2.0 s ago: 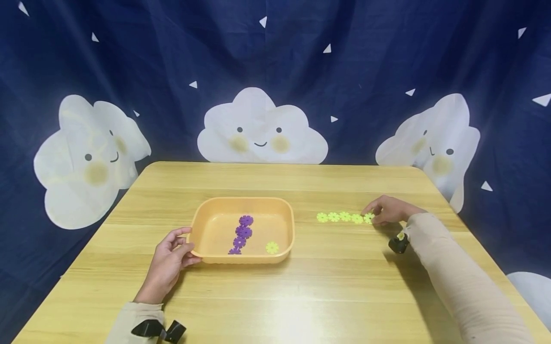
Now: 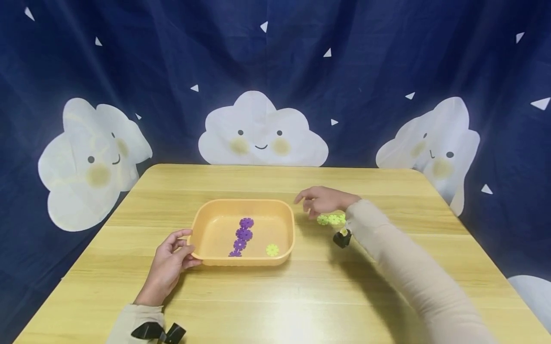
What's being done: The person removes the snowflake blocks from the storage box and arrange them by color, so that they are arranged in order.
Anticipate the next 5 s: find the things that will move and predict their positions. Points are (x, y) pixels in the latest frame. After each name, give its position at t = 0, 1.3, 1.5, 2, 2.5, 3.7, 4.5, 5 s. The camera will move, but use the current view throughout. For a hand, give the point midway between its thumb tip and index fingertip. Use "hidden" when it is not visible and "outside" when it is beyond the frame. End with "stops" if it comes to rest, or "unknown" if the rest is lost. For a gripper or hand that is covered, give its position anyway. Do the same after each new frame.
yellow snowflake block: (272, 250) hidden hidden (263, 234) (259, 230) (259, 232) (253, 223) (266, 209)
right hand: (299, 205) (243, 225) (242, 221) (242, 212) (247, 220) (261, 234) (250, 225) (263, 210)

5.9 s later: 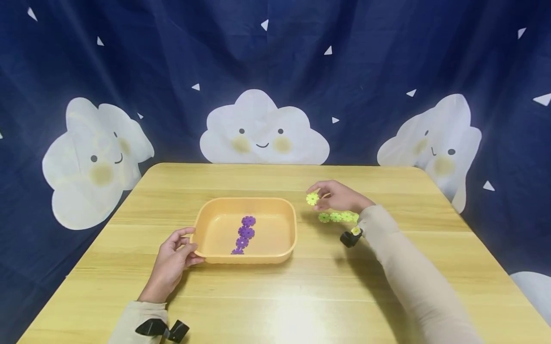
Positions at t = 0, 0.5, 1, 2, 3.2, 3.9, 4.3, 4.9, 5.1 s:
yellow snowflake block: (313, 199) (336, 202) (357, 206) (382, 215) (383, 220) stops
right hand: (310, 200) (334, 202) (357, 207) (381, 217) (375, 213) (338, 199) (315, 196) (282, 193) (273, 195)

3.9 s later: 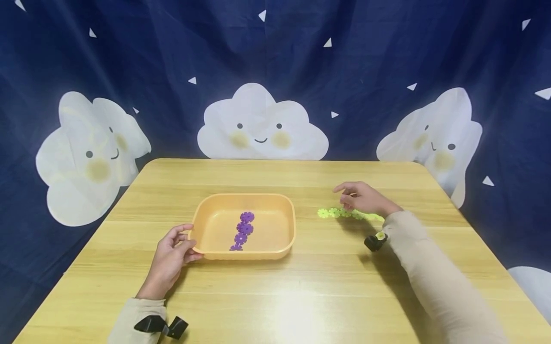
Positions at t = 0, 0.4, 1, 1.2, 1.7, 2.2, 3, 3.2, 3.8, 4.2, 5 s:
purple snowflake block: (247, 229) (247, 229) (247, 229) (247, 229) (247, 229) (247, 229) (247, 228) (246, 224) (247, 212) (259, 202) (296, 195)
right hand: (337, 196) (314, 192) (281, 190) (271, 192) (252, 200) (247, 221) (247, 231) (248, 227) (245, 215) (256, 204) (295, 198)

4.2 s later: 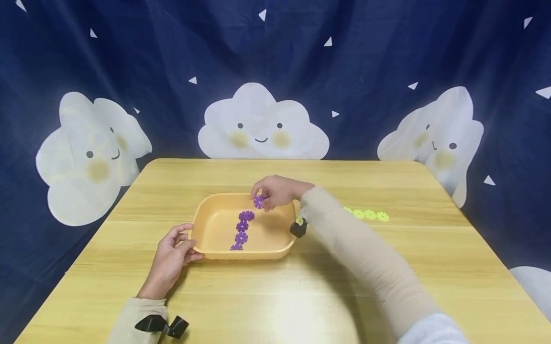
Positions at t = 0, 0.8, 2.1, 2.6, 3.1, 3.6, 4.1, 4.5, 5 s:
purple snowflake block: (259, 202) (297, 195) (322, 214) (323, 221) (325, 226) stops
right hand: (256, 204) (295, 198) (320, 219) (322, 226) (325, 231) (324, 231) (314, 217) (299, 207) (280, 198)

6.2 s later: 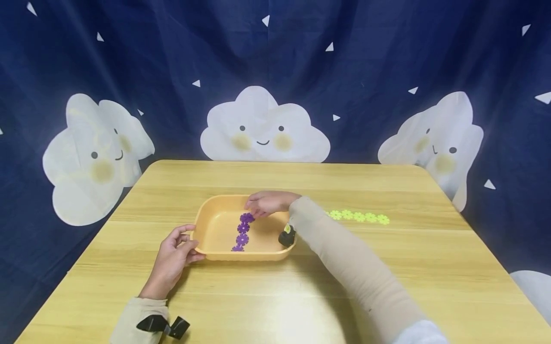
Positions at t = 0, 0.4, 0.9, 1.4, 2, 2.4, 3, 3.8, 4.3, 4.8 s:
purple snowflake block: (250, 218) (250, 222) (249, 223) (248, 226) (249, 223) (252, 214) (264, 207) (303, 205) (324, 209) (336, 220)
right hand: (244, 209) (245, 214) (248, 224) (249, 228) (251, 225) (247, 215) (263, 211) (300, 207) (322, 212) (335, 224)

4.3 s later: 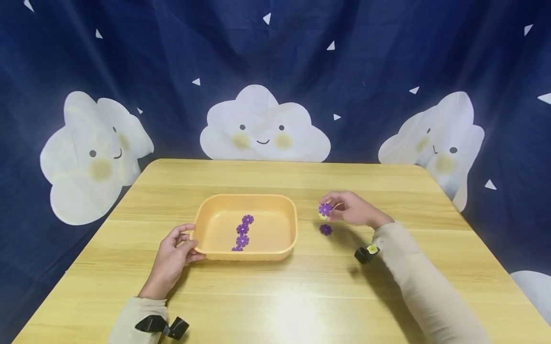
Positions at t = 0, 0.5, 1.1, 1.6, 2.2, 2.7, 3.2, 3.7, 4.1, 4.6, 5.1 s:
purple snowflake block: (325, 209) (337, 220) (338, 231) stops
right hand: (323, 212) (336, 224) (337, 233) (335, 231) (312, 214) (289, 206) (272, 201) (259, 198) (249, 205) (246, 215) (246, 226)

